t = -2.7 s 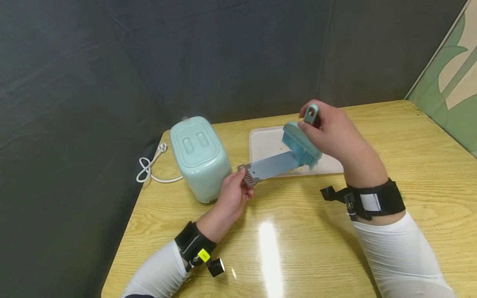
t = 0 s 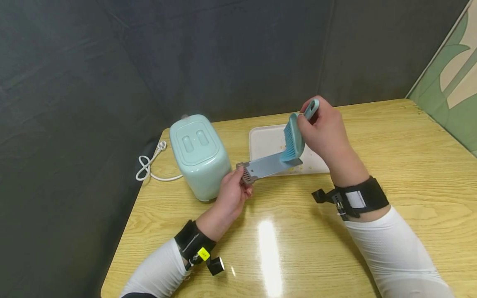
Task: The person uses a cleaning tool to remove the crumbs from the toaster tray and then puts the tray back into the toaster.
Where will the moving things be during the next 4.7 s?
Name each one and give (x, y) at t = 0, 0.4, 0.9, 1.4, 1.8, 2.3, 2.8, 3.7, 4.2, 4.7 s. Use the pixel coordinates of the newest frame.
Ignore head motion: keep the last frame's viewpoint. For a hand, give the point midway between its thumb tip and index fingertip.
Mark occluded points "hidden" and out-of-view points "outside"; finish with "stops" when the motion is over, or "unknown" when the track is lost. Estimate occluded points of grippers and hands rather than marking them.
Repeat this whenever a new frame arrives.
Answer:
light blue hand brush: (296, 136) (293, 133) (289, 125) (276, 141) (281, 148) (302, 141) (297, 130) (270, 151) (287, 145) hidden
right hand: (308, 114) (301, 118) (302, 115) (295, 116) (292, 122) (311, 115) (311, 109) (284, 125) (300, 119) unknown

